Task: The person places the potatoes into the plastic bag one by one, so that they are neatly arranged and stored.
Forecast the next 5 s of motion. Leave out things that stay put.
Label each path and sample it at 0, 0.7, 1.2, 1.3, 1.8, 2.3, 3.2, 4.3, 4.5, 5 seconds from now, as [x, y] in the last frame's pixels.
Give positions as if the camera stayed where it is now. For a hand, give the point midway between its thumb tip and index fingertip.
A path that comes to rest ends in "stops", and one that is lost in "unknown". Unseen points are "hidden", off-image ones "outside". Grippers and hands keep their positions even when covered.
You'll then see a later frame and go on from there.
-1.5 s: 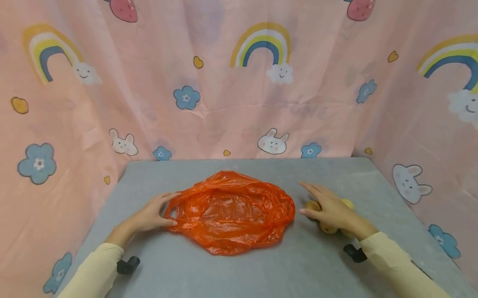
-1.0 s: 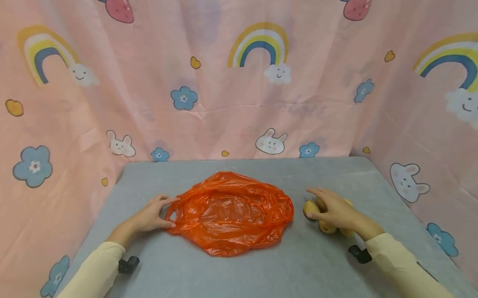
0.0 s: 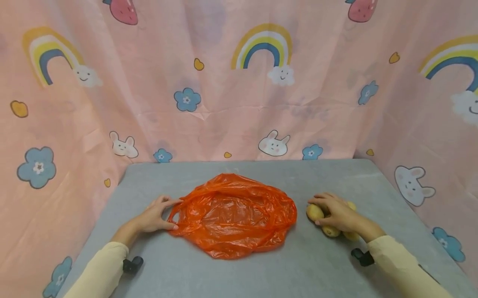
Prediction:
small yellow potato: [314, 213] [315, 212] [315, 205] [315, 204] [305, 197] [286, 191] [256, 189] [218, 191] [213, 194] [198, 204]
right hand: [315, 211] [316, 210] [317, 204] [317, 202] [307, 195] [288, 191] [259, 190] [221, 194] [217, 196] [202, 205]

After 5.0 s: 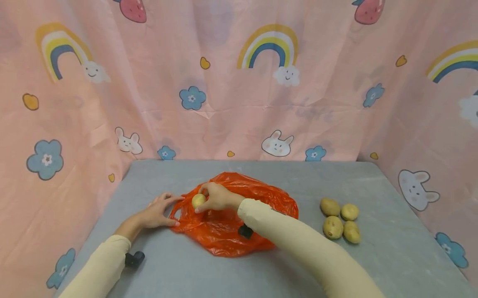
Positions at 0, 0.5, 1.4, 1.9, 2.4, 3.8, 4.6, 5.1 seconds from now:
right hand: [204, 202] [203, 207] [203, 206] [209, 200] [220, 199] [267, 200] [298, 195] [318, 193]

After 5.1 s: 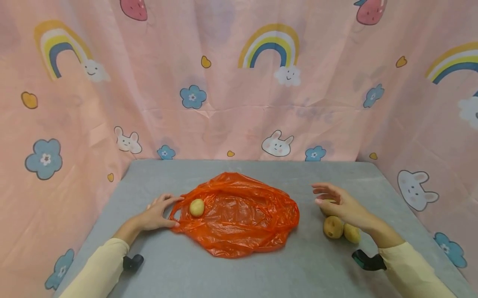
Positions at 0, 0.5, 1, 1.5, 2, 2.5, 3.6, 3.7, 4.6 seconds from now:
small yellow potato: [350, 212] [350, 212] [350, 212] [350, 212] [350, 212] [349, 212] [349, 211] [349, 211] [352, 202]
right hand: [319, 193] [332, 197] [342, 198] [352, 194] [357, 201] [355, 207] [351, 209] [351, 209] [352, 199]

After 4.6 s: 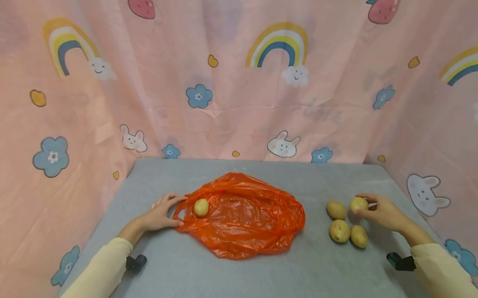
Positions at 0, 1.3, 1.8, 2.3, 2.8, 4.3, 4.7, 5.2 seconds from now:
small yellow potato: [359, 206] [299, 195] [270, 196] [248, 202] [228, 203] [218, 207] stops
right hand: [359, 202] [300, 193] [271, 195] [249, 202] [231, 201] [221, 206] stops

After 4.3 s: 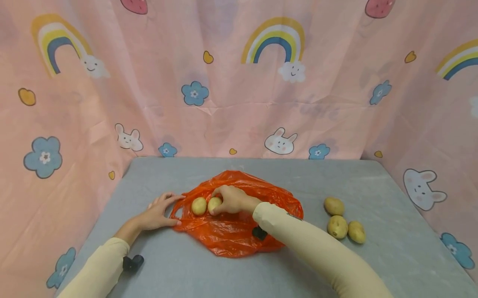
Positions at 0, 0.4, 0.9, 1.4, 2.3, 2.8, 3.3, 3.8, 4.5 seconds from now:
right hand: [218, 204] [216, 204] [216, 205] [218, 203] [229, 203] [243, 200] [254, 199] [267, 196] [281, 192]

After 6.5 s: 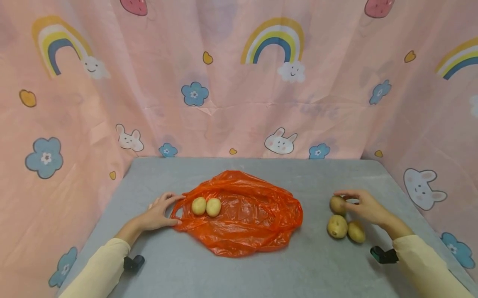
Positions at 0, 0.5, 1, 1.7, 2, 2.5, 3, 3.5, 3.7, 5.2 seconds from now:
brownish oval potato: [338, 205] [336, 203] [333, 201] [331, 200] [332, 200] [322, 191] [312, 189] [304, 189] [299, 190] [262, 197]
right hand: [342, 198] [339, 198] [332, 197] [331, 198] [332, 196] [324, 188] [313, 188] [305, 188] [300, 189] [264, 197]

